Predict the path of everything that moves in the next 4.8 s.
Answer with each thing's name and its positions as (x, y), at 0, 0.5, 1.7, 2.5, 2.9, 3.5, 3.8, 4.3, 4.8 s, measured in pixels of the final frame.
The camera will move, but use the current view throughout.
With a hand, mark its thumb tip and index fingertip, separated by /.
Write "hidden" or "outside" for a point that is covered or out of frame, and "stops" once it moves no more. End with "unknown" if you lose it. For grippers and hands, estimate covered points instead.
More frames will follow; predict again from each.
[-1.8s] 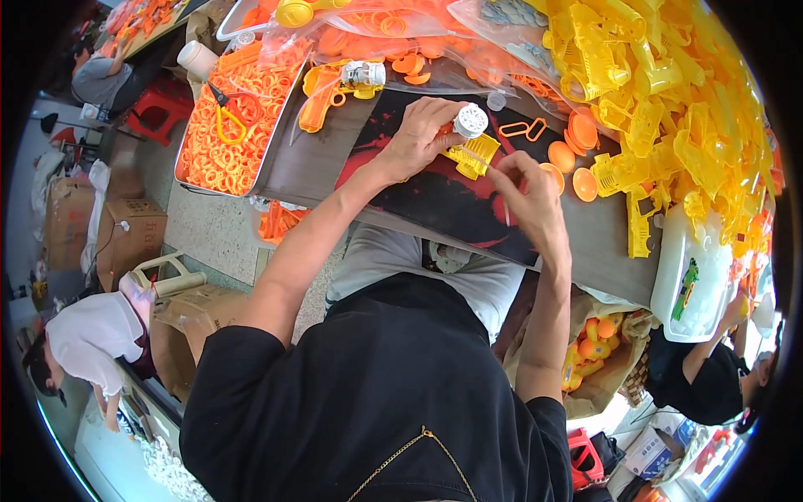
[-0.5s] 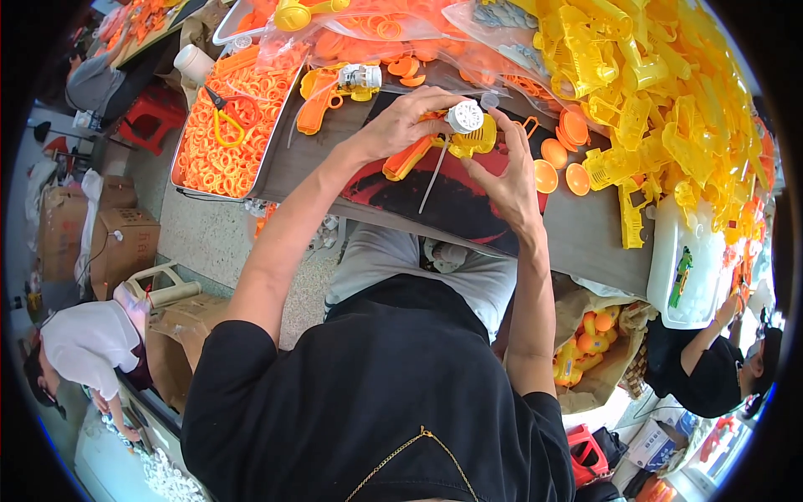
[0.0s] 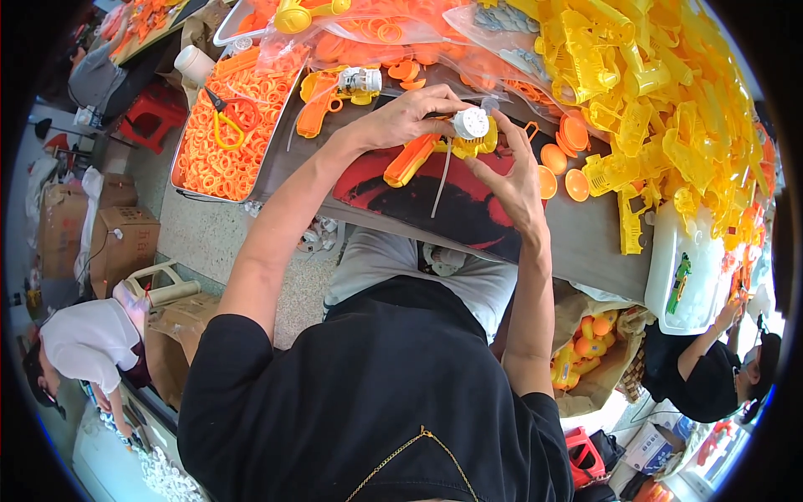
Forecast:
small orange ring trigger: hidden hidden hidden hidden hidden hidden (514, 195) (442, 168) (444, 165)
left hand: (451, 134)/(475, 112) (457, 130)/(480, 115) (452, 133)/(477, 110) (429, 121)/(433, 116) (443, 144)/(441, 139) (442, 143)/(448, 121) (445, 145)/(449, 121) (439, 142)/(445, 120) (445, 145)/(449, 122)
right hand: (469, 163)/(493, 112) (471, 161)/(493, 110) (457, 153)/(493, 105) (588, 154)/(586, 143) (575, 169)/(574, 162) (493, 201)/(495, 191) (506, 202)/(512, 200) (446, 186)/(448, 168) (451, 185)/(445, 163)

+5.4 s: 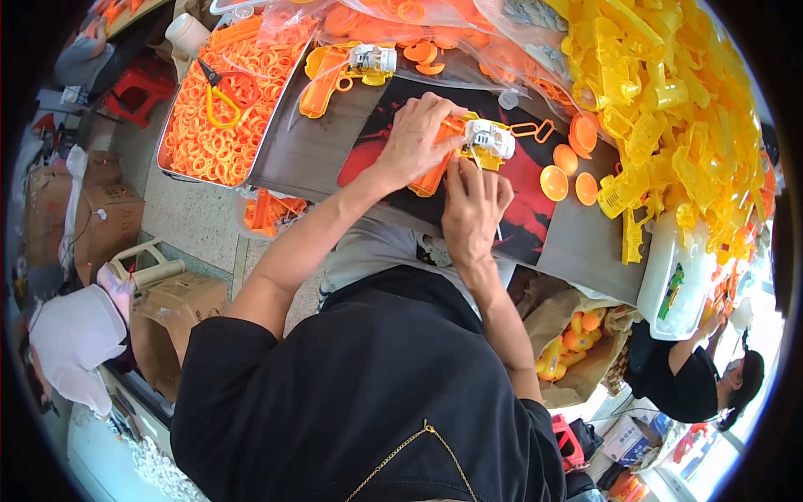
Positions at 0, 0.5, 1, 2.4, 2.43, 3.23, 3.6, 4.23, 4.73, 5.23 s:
yellow and orange toy gun assembly with white motor: (467, 138) (463, 126) (457, 127) (325, 82) (332, 85) stops
yellow toy gun shell half: hidden hidden hidden hidden hidden hidden (565, 154) (477, 139) stops
white bubble motor with tube and wired orange battery grip: hidden hidden hidden hidden hidden hidden hidden hidden (247, 238) (378, 221)
small orange ring trigger: (457, 154) hidden hidden hidden hidden hidden hidden (324, 103) stops
left hand: (459, 139)/(459, 114) (463, 139)/(458, 127) (453, 153)/(463, 139) (337, 121)/(343, 92) (340, 132)/(348, 107) (558, 225)/(573, 189) (423, 222)/(432, 219) (280, 196)/(282, 175) (257, 253)/(267, 218) (374, 257)/(398, 212)
right hand: (456, 185)/(455, 164) (478, 148)/(484, 122) (473, 146)/(483, 122) (578, 202)/(586, 190) (601, 219)/(612, 210) (656, 237)/(663, 240) (591, 197)/(595, 190) (532, 160)/(535, 153) (405, 200)/(395, 186) (407, 206)/(400, 185)

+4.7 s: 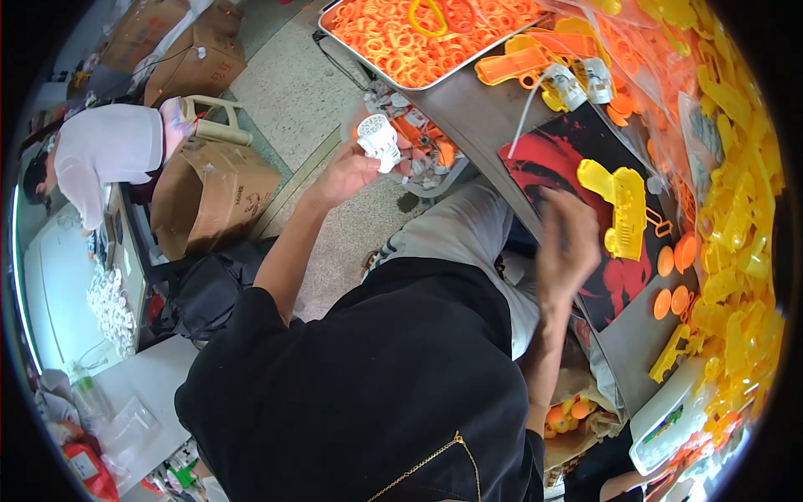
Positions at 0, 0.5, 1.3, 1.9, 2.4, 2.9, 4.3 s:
yellow toy gun shell half: (621, 203) (621, 203) (622, 217) (613, 188) (630, 206) (622, 168) (621, 171)
white bubble motor with tube and wired orange battery grip: (379, 142) (536, 213) (658, 386) (606, 247) (606, 247) (606, 247) (641, 246)
left hand: (384, 162)/(410, 138) (513, 241)/(552, 218) (625, 203)/(631, 176) (602, 185)/(614, 172) (616, 192)/(628, 184) (608, 188)/(626, 174) (624, 247)/(636, 254)
right hand: (557, 211)/(559, 194) (565, 218)/(566, 197) (689, 387)/(674, 380) (615, 220)/(617, 223) (616, 223)/(622, 228) (618, 198)/(621, 213) (667, 270)/(678, 269)

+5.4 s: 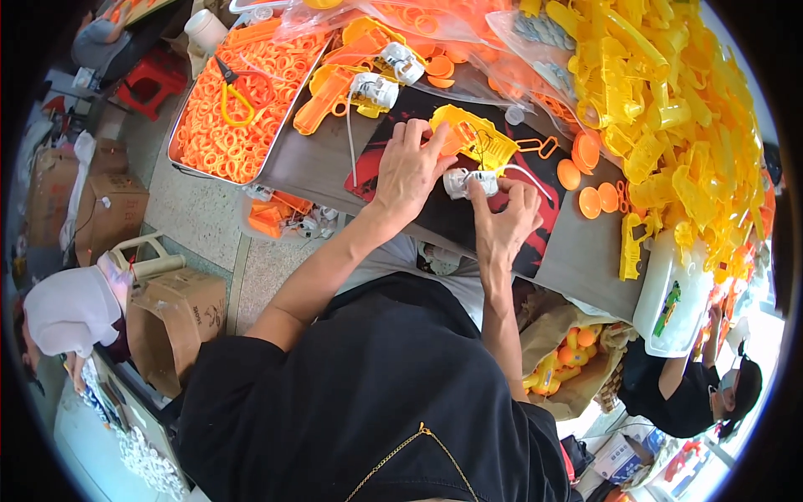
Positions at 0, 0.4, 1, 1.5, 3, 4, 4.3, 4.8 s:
yellow toy gun shell half: (477, 136) (472, 136) (464, 131) (463, 131) (476, 138) (486, 159) stops
white bubble motor with tube and wired orange battery grip: (469, 183) (495, 172) (489, 167) (485, 174) (493, 174) (513, 150) (519, 153) (491, 137)
left hand: (450, 161)/(446, 125) (446, 159)/(441, 129) (449, 158)/(443, 128) (452, 158)/(447, 127) (463, 141)/(461, 115) (480, 155)/(484, 142) (496, 148)/(520, 126) (478, 149)/(501, 118)
right hand: (472, 185)/(500, 183) (515, 157)/(519, 145) (490, 144)/(489, 126) (477, 146)/(477, 134) (491, 184)/(503, 154) (543, 140)/(517, 172) (539, 134)/(520, 174) (503, 109)/(501, 129)

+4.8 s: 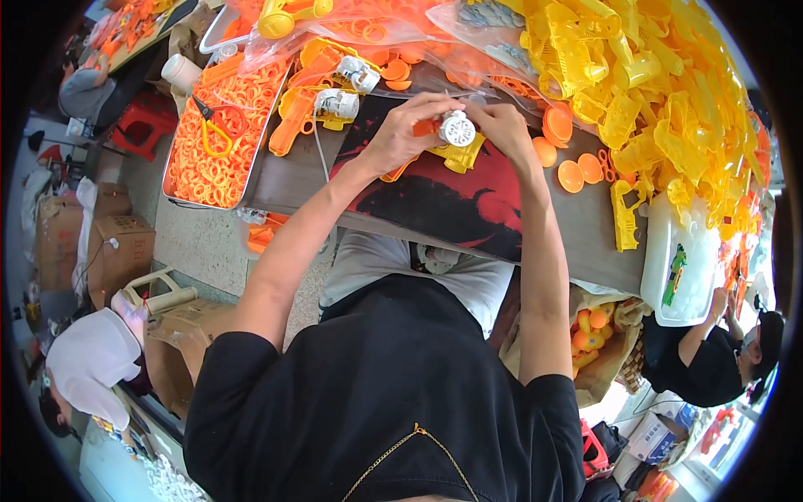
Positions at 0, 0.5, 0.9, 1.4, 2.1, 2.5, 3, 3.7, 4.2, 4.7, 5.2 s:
yellow toy gun shell half: (459, 153) (456, 151) (451, 151) (455, 156) (454, 148) (457, 150) (453, 148) (442, 147) (440, 156) (456, 166) (458, 170)
white bubble motor with tube and wired orange battery grip: (458, 129) (461, 125) (464, 129) (467, 132) (459, 127) (466, 133) (460, 128) (463, 131) (459, 154) (467, 158) (469, 159)
left hand: (448, 143)/(464, 109) (453, 138)/(464, 108) (453, 139)/(466, 109) (453, 140)/(469, 113) (445, 140)/(461, 113) (447, 140)/(466, 115) (444, 139)/(462, 115) (443, 140)/(454, 118) (417, 138)/(420, 129) (449, 153)/(451, 146) (456, 151)/(458, 147)
right hand: (470, 101)/(475, 122) (464, 170)/(464, 172) (457, 154)/(464, 148) (457, 159)/(467, 140) (448, 167)/(493, 111) (451, 167)/(495, 111) (447, 163)/(497, 109) (446, 158)/(488, 105) (457, 187)/(476, 140) (456, 184)/(475, 147) (456, 186)/(470, 148)

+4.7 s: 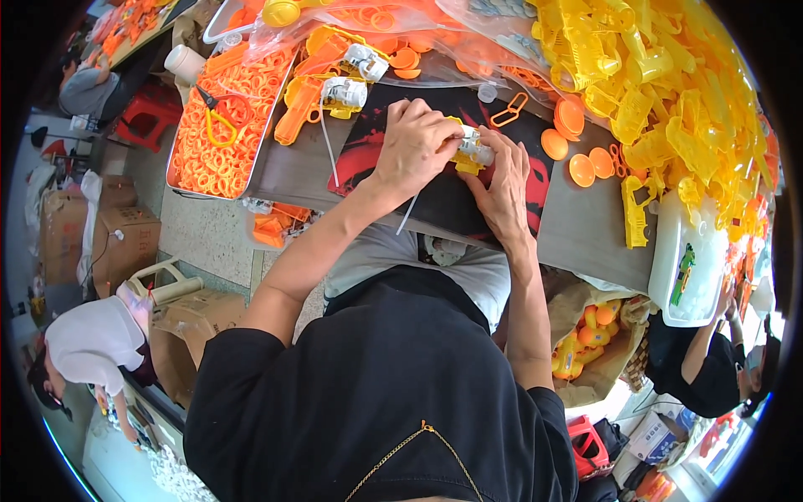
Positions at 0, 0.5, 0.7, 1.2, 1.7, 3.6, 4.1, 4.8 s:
yellow toy gun shell half: (463, 156) (465, 160) (463, 158) (462, 157) (458, 158) (450, 155) (447, 151) (442, 143)
left hand: (456, 142)/(457, 134) (463, 140)/(464, 135) (460, 140)/(461, 136) (456, 141)/(461, 136) (449, 147)/(461, 127) (450, 140)/(454, 126) (443, 151)/(446, 135) (424, 163)/(421, 147)
right hand: (463, 174)/(482, 135) (462, 176)/(477, 137) (463, 177)/(474, 137) (465, 175)/(473, 131) (464, 178)/(471, 137) (463, 159)/(473, 137) (585, 165)/(590, 159) (569, 189)/(573, 188)

